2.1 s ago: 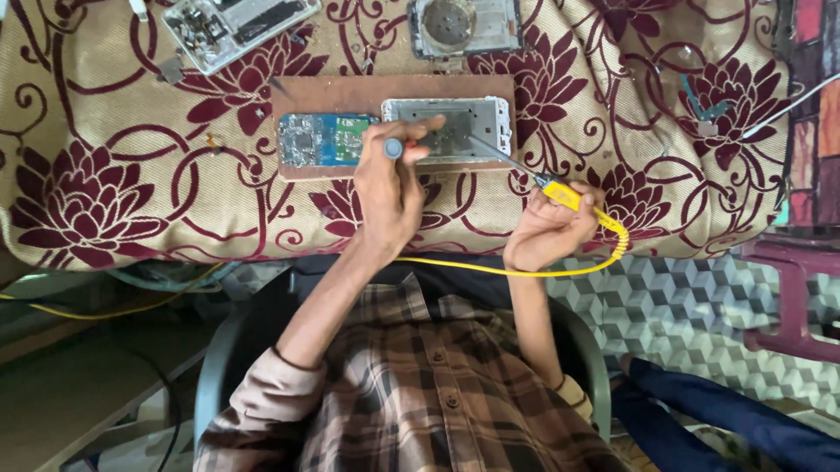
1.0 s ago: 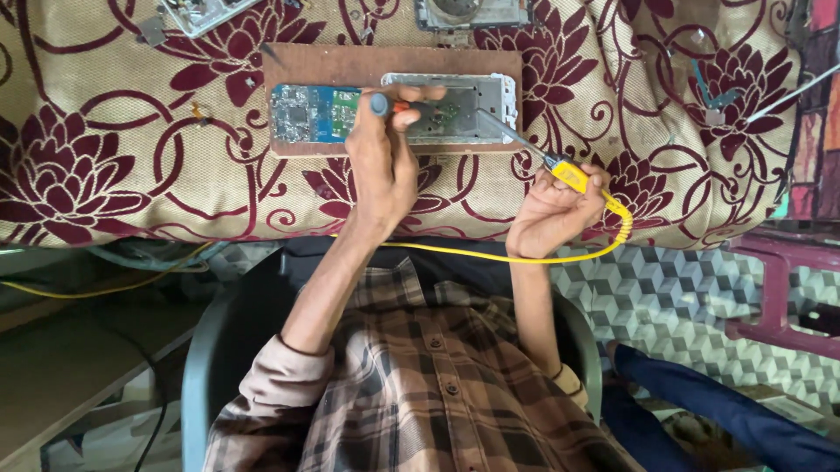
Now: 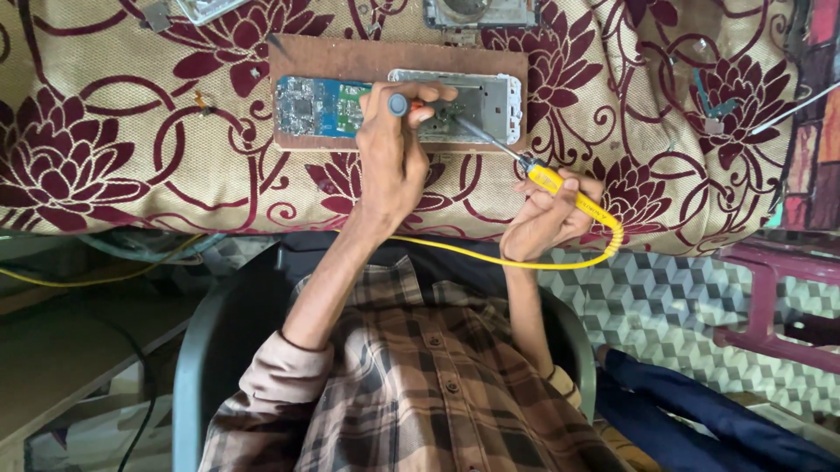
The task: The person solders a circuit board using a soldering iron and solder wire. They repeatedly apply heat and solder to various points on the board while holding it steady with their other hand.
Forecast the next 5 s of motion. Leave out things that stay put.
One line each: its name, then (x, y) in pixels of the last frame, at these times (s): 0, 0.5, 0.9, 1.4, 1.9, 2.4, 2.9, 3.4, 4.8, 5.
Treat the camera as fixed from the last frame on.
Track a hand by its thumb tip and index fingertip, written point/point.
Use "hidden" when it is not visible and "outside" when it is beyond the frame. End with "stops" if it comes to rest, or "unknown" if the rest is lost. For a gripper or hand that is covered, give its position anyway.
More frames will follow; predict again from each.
yellow soldering iron: (543, 177) (544, 181) (543, 179) (549, 147) (542, 170) (535, 169) (558, 166) (563, 173) (567, 177) (570, 174)
orange screwdriver with gray cap: (404, 105) (405, 112) (400, 101) (388, 96) (392, 93) (415, 105) (418, 112) (418, 116) (413, 122) (413, 124)
left hand: (406, 109)/(426, 93) (403, 117)/(420, 105) (398, 112)/(418, 98) (399, 103)/(415, 91) (397, 101)/(417, 87) (412, 112)/(433, 104) (412, 139)/(433, 114) stops
right hand: (576, 182)/(567, 174) (577, 186)/(563, 186) (576, 185)/(560, 189) (585, 137)/(582, 159) (574, 171)/(570, 183) (564, 170)/(565, 188) (597, 168)/(586, 172) (602, 179)/(580, 184) (606, 179)/(589, 172) (611, 178)/(594, 172)

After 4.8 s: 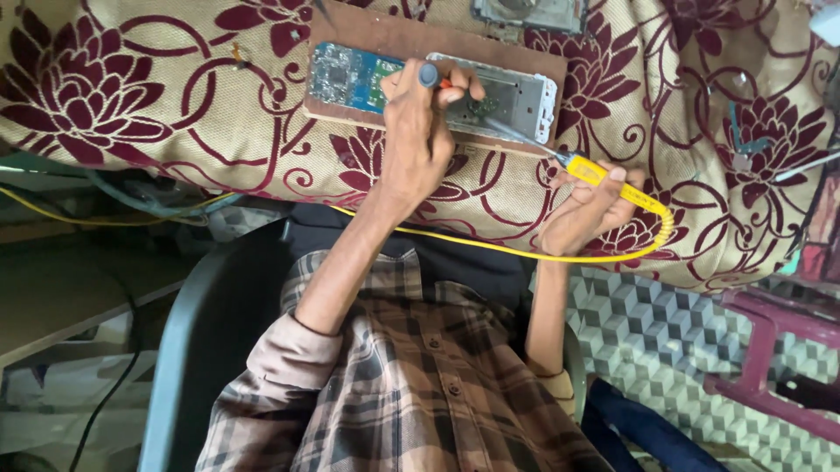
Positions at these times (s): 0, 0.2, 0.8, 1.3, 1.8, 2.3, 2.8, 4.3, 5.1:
yellow soldering iron: (583, 169) (586, 166) (583, 170) (600, 173) (629, 167) (590, 171) (606, 163) (576, 177) (589, 166)
orange screwdriver with gray cap: (434, 79) (435, 79) (439, 80) (443, 77) (441, 80) (439, 86) (447, 73) (449, 90) (446, 90)
left hand: (432, 98)/(457, 69) (433, 92)/(455, 67) (434, 102)/(461, 76) (435, 114)/(465, 89) (427, 117)/(458, 89) (430, 114)/(460, 85) (435, 105)/(470, 46) (439, 111)/(467, 92) (436, 119)/(466, 91)
right hand: (623, 175)/(606, 168) (628, 174)/(611, 168) (619, 172)/(602, 182) (646, 187)/(628, 183) (671, 188)/(637, 171) (640, 166)/(603, 160) (658, 186)/(625, 157) (618, 177)/(600, 179) (635, 164)/(614, 180)

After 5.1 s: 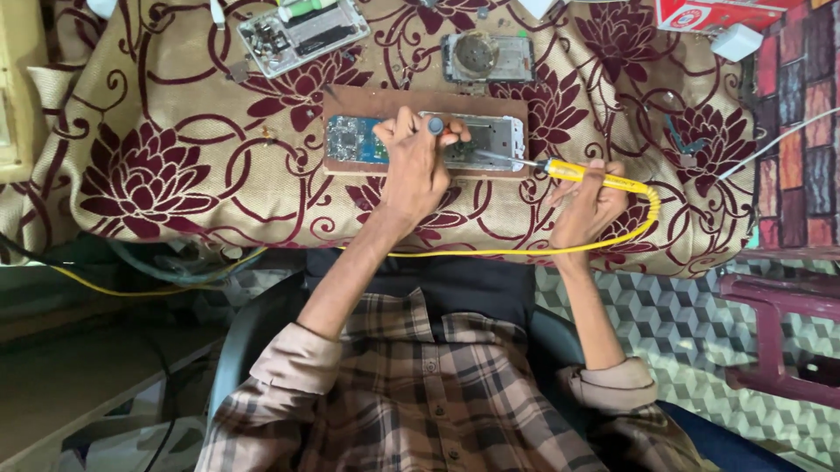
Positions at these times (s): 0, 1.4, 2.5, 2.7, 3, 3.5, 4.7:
yellow soldering iron: (562, 170) (565, 177) (566, 161) (563, 136) (565, 121) (535, 87) (511, 57)
orange screwdriver with gray cap: (440, 127) (436, 127) (434, 125) (432, 128) (393, 129) stops
left hand: (434, 151)/(455, 125) (434, 144)/(449, 127) (432, 140)/(446, 122) (431, 147)/(447, 130) (405, 129)/(413, 125) (393, 132)/(396, 126) (398, 136)/(402, 134)
right hand: (597, 163)/(584, 178) (604, 169)/(572, 178) (590, 180)/(585, 159) (579, 158)/(581, 136) (573, 143)/(584, 124) (550, 88)/(544, 86) (526, 47)/(520, 54)

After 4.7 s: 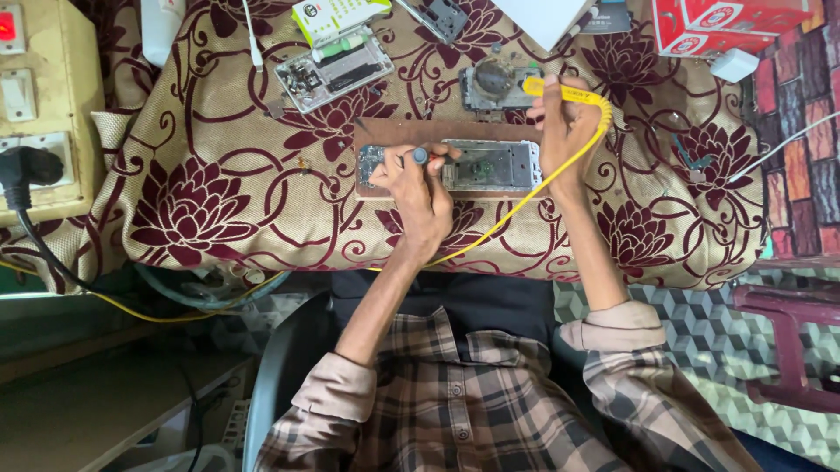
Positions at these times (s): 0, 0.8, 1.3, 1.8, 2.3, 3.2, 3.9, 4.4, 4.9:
yellow soldering iron: (535, 87) (549, 78) (553, 82) (562, 92) (561, 97) (584, 106) (606, 170) (601, 178) (583, 188)
orange screwdriver with gray cap: (424, 156) (420, 153) (420, 154) (423, 153) (425, 153) (424, 155) (449, 158) (463, 160) (402, 171)
round metal flux tin: (492, 77) (505, 77) (510, 82) stops
left hand: (433, 162)/(439, 160) (430, 161)/(435, 157) (430, 163)/(435, 157) (432, 159)/(437, 156) (433, 159)/(439, 155) (432, 157)/(436, 156) (464, 152)/(464, 153) (465, 163)/(478, 153) (421, 169)/(418, 162)
right hand: (551, 78)/(543, 84) (552, 74)/(552, 77) (565, 72)/(555, 81) (577, 83)/(567, 92) (572, 91)/(563, 94) (613, 99)/(590, 102) (648, 171)/(610, 168) (650, 182)/(608, 172) (619, 196)/(591, 184)

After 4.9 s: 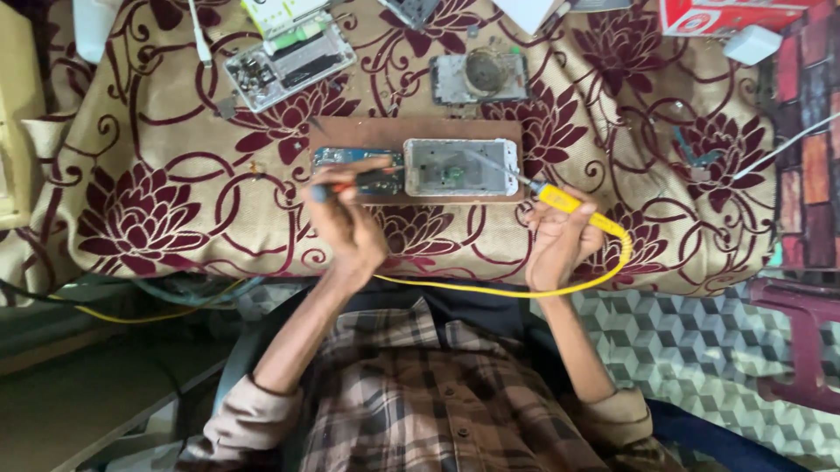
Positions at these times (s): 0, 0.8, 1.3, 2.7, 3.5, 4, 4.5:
yellow soldering iron: (553, 197) (473, 220) (455, 219) (427, 193) (406, 207) (387, 212) (376, 207)
orange screwdriver with gray cap: (329, 190) (274, 180) (274, 177) (284, 178) (286, 175) (293, 177) (268, 185)
left hand: (349, 187)/(350, 178) (293, 180)/(297, 176) (289, 175)/(296, 171) (296, 175)/(298, 172) (298, 177)/(301, 174) (302, 176)/(308, 175) (280, 180)/(288, 182)
right hand: (590, 208)/(563, 191) (512, 220)/(485, 215) (497, 214)/(471, 213) (461, 177)/(448, 191) (434, 198)/(428, 198) (406, 205)/(412, 217) (393, 193)/(405, 212)

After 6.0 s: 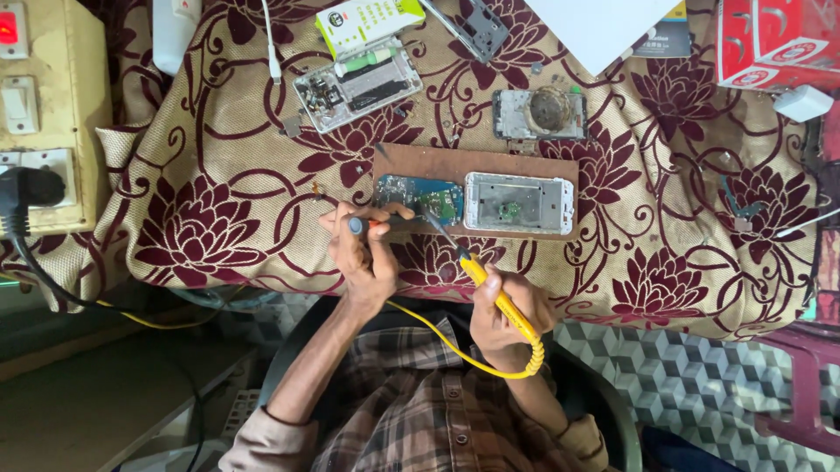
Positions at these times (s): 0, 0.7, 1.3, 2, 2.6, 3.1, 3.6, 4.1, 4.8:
yellow soldering iron: (472, 269) (474, 269) (520, 244) (517, 243) (508, 244) (495, 251) (507, 241) (506, 234) (509, 243)
orange screwdriver with gray cap: (364, 224) (363, 225) (366, 226) (370, 230) (372, 229) (374, 231) (373, 232) (375, 237) (384, 250)
left hand: (380, 220)/(382, 223) (380, 217)/(382, 218) (381, 222)/(383, 224) (381, 228)/(386, 229) (383, 225)/(386, 229) (386, 224)/(386, 224) (386, 224)/(384, 220) (388, 230)/(385, 224) (396, 237)/(395, 240)
right hand: (494, 272)/(494, 271) (494, 271)/(496, 270) (565, 246)/(521, 242) (558, 244)/(523, 238) (548, 249)/(518, 236) (531, 258)/(514, 255) (545, 242)/(525, 236) (542, 232)/(520, 227) (548, 244)/(521, 239)

